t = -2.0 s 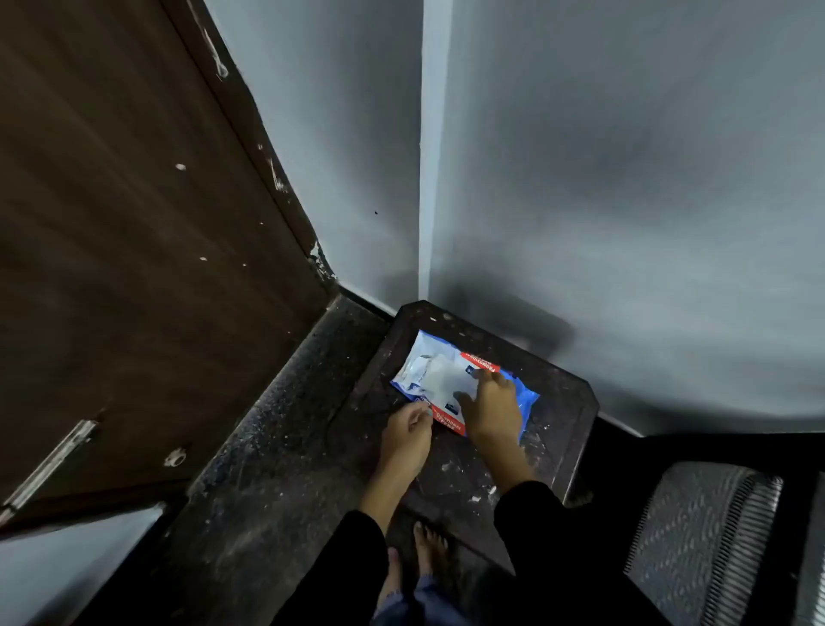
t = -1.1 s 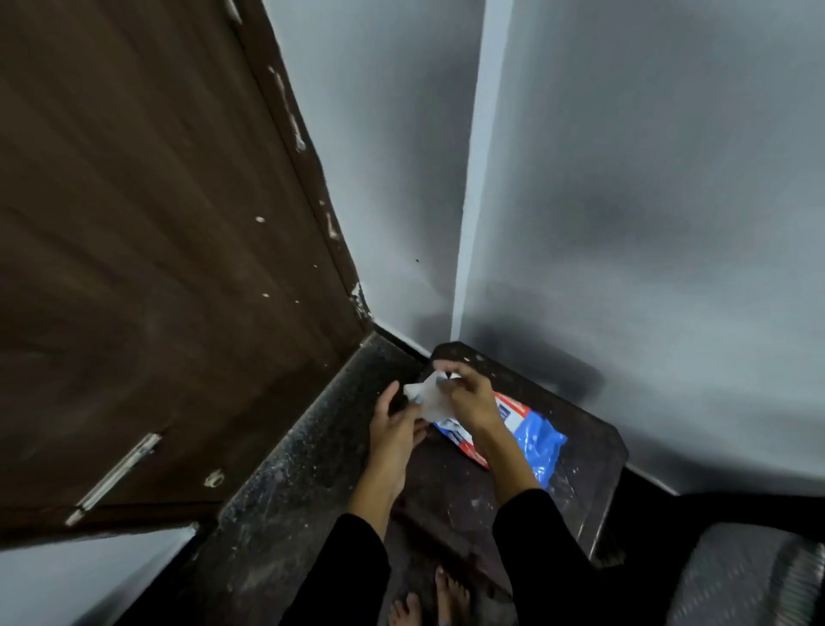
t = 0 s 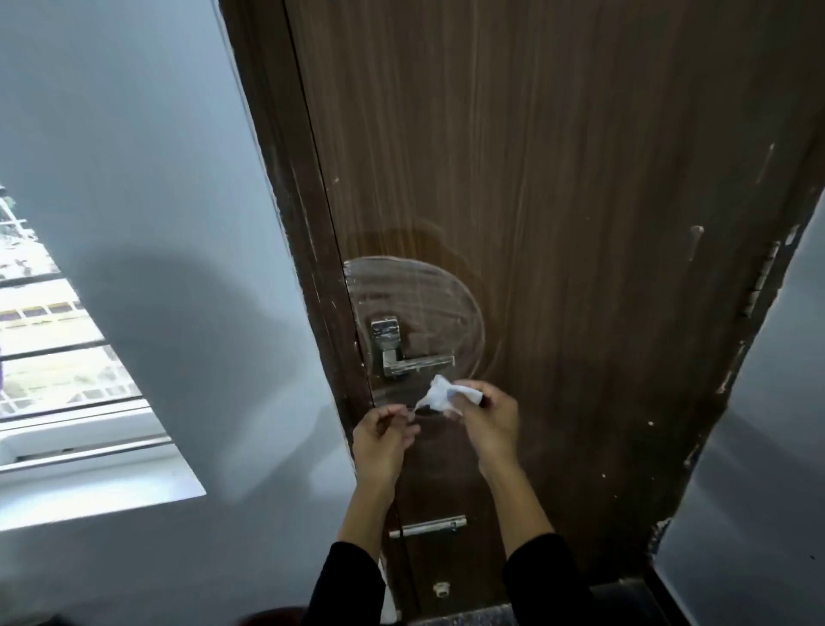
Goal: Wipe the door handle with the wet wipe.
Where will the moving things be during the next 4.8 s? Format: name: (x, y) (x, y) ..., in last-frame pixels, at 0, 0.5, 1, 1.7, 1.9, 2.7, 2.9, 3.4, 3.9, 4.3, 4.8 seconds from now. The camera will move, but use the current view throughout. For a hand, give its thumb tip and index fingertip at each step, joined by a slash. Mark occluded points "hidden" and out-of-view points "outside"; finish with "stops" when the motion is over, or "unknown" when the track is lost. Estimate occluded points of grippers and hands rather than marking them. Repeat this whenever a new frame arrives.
white wet wipe: (445, 395) (405, 359) (432, 359) (434, 361) (405, 359) (409, 356) (406, 358) (387, 356) hidden hidden hidden
left hand: (401, 415)/(405, 406) (375, 364)/(384, 354) (354, 360)/(379, 354) (355, 361)/(379, 356) (352, 360)/(379, 356) (352, 361)/(381, 362) (348, 361)/(384, 364) (343, 360)/(387, 363) (333, 370)/(381, 378) (323, 371)/(368, 373) (330, 367)/(372, 371)
right hand: (452, 395)/(452, 384) (401, 376)/(397, 360) (427, 368)/(428, 353) (428, 370)/(430, 356) (411, 375)/(405, 364) (411, 370)/(410, 356) (405, 364)/(403, 354) (386, 370)/(381, 357) (374, 370)/(371, 361) (376, 371)/(370, 366) (376, 363)/(376, 357)

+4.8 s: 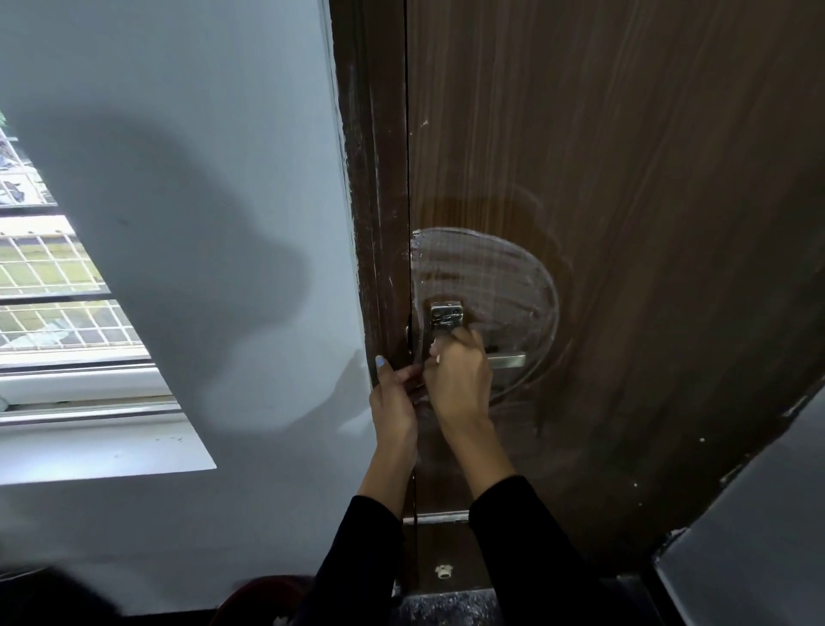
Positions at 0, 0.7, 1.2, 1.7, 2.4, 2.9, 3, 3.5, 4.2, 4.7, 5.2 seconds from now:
white wet wipe: hidden hidden (496, 356) (493, 373) (451, 375) (439, 325) (440, 327) (441, 313) (450, 300) (455, 323) (455, 333)
left hand: (381, 357)/(426, 364) (383, 349)/(419, 347) (395, 342)/(428, 343) (412, 338)/(436, 339) (412, 326)/(445, 339) (390, 333)/(429, 340) (390, 334)/(429, 341) (393, 331)/(427, 342) (393, 323)/(430, 336) stops
right hand: (435, 358)/(434, 350) (469, 383)/(465, 364) (490, 363)/(496, 348) (491, 376)/(503, 365) (453, 379)/(449, 373) (447, 334)/(438, 322) (451, 337)/(442, 326) (451, 329)/(442, 314) (455, 331)/(450, 300) (462, 326)/(461, 319) (468, 331)/(461, 326)

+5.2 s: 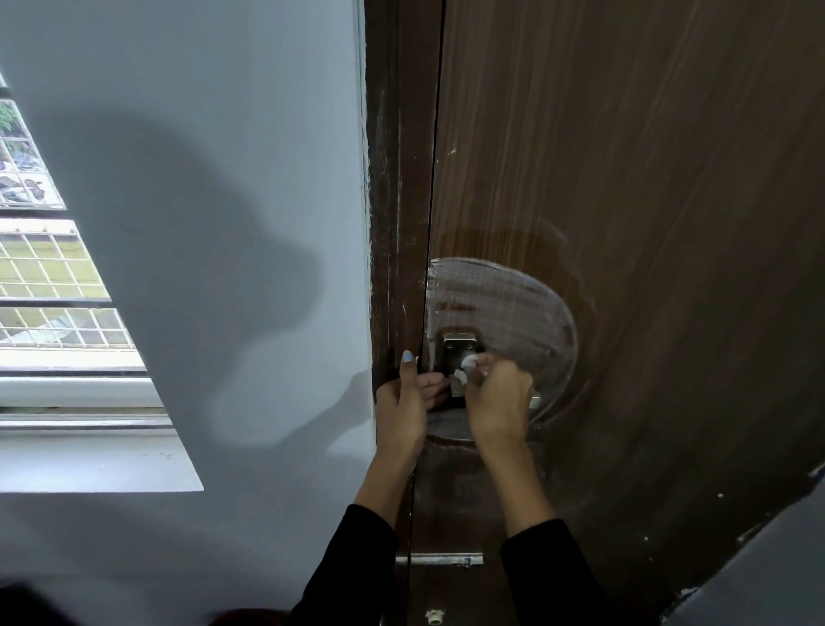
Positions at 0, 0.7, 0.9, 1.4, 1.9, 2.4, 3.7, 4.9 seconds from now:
white wet wipe: (467, 367) (443, 340) (444, 357) (446, 349) (451, 365) (439, 403) (428, 381) (473, 404)
left hand: (405, 355)/(443, 372) (366, 347)/(413, 358) (365, 340)/(412, 352) (358, 340)/(403, 354) (352, 352)/(399, 369) (336, 356)/(388, 371) (357, 340)/(406, 358) (414, 367)/(447, 370)
right hand: (480, 365)/(473, 360) (452, 367)/(446, 342) (455, 374)/(446, 354) (459, 365)/(452, 343) (395, 394)/(430, 356) (437, 440)/(447, 406) (424, 384)/(421, 376) (471, 427)/(469, 404)

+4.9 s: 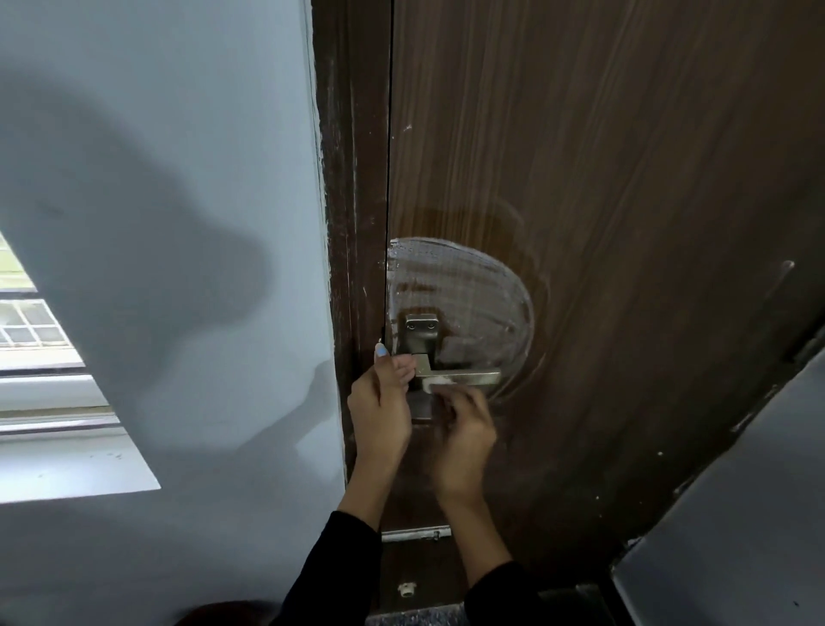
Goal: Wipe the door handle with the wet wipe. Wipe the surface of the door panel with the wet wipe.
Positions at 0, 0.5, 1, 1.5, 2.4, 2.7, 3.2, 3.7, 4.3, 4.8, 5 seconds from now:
white wet wipe: (437, 383) (479, 370) (452, 371) (447, 365) (391, 243) (404, 223) (383, 273) (400, 297) (433, 257) (427, 234) (453, 254)
left hand: (377, 350)/(411, 352) (382, 356)/(408, 355) (381, 355)/(406, 356) (389, 327)/(410, 338) (348, 203)/(324, 141) (348, 201)/(323, 141) (346, 205)/(323, 143) (347, 202)/(323, 144) (344, 204)/(323, 147) stops
right hand: (436, 406)/(434, 383) (475, 386)/(479, 371) (450, 388)/(450, 373) (443, 388)/(442, 365) (388, 275)/(387, 253) (409, 247)/(405, 227) (391, 297)/(378, 278) (410, 323)/(396, 301) (439, 273)/(433, 256) (417, 263)/(422, 237) (453, 277)/(455, 255)

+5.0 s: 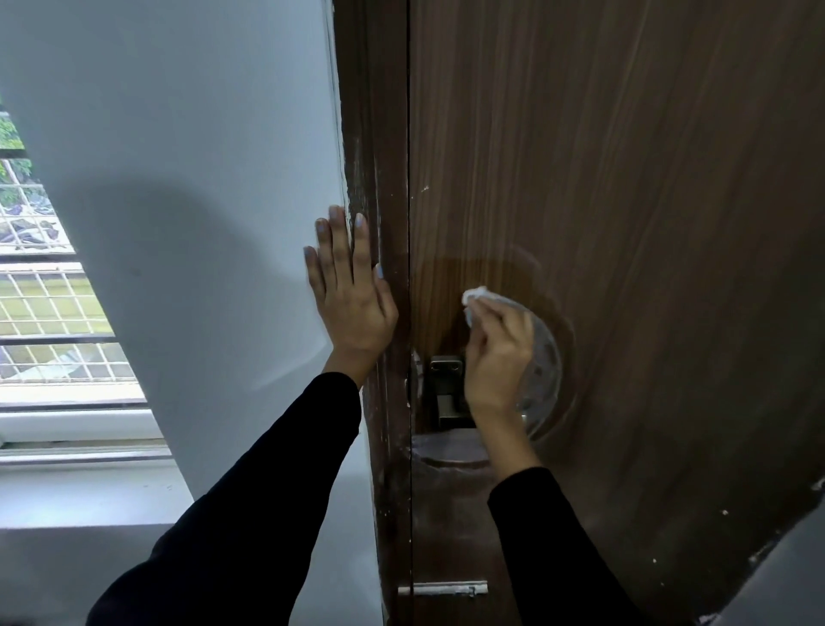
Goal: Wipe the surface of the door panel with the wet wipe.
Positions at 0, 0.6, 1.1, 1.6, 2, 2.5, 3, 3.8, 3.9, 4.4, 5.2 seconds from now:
white wet wipe: (473, 298) (470, 288) (480, 317) (531, 311) (551, 308) (533, 313) (563, 350) (524, 288) (533, 280) (454, 322) (401, 351)
left hand: (375, 260)/(352, 212) (373, 261)/(351, 215) (374, 264)/(351, 214) (376, 266)/(352, 218) (374, 263)/(352, 218) (374, 266)/(352, 219) (375, 267)/(353, 221) (375, 270)/(353, 222) (376, 268)/(353, 221) (374, 274)/(353, 226) (376, 275)/(356, 229)
right hand: (474, 320)/(474, 300) (466, 310)/(468, 290) (483, 330)/(480, 316) (531, 319)/(530, 306) (548, 318)/(551, 303) (519, 330)/(527, 312) (527, 364)/(560, 339) (487, 343)/(515, 283) (493, 336)/(527, 277) (453, 347)/(449, 325) (400, 383)/(394, 363)

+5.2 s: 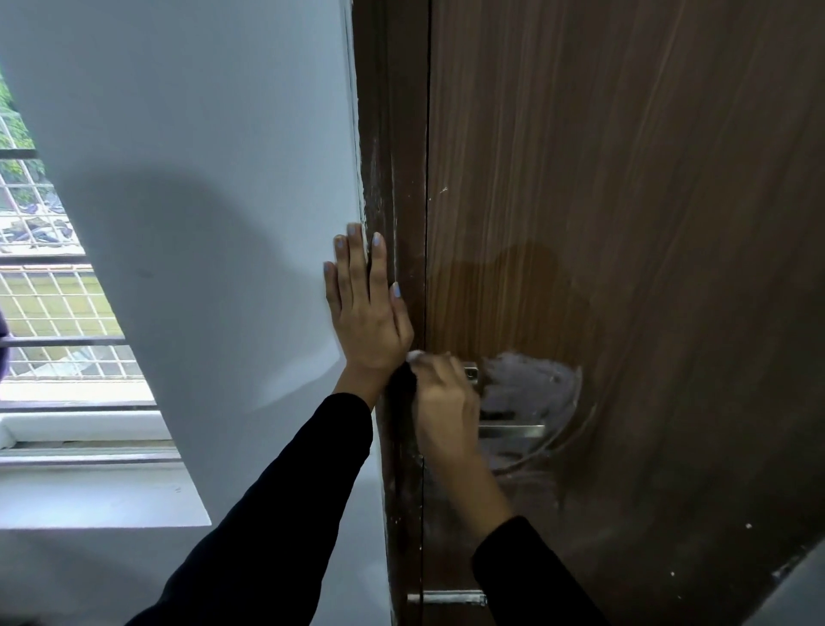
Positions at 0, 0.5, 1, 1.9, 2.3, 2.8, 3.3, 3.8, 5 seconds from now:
white wet wipe: (415, 356) (421, 358) (427, 359) (524, 343) (487, 365) (515, 379) (541, 375) (543, 364) (572, 404)

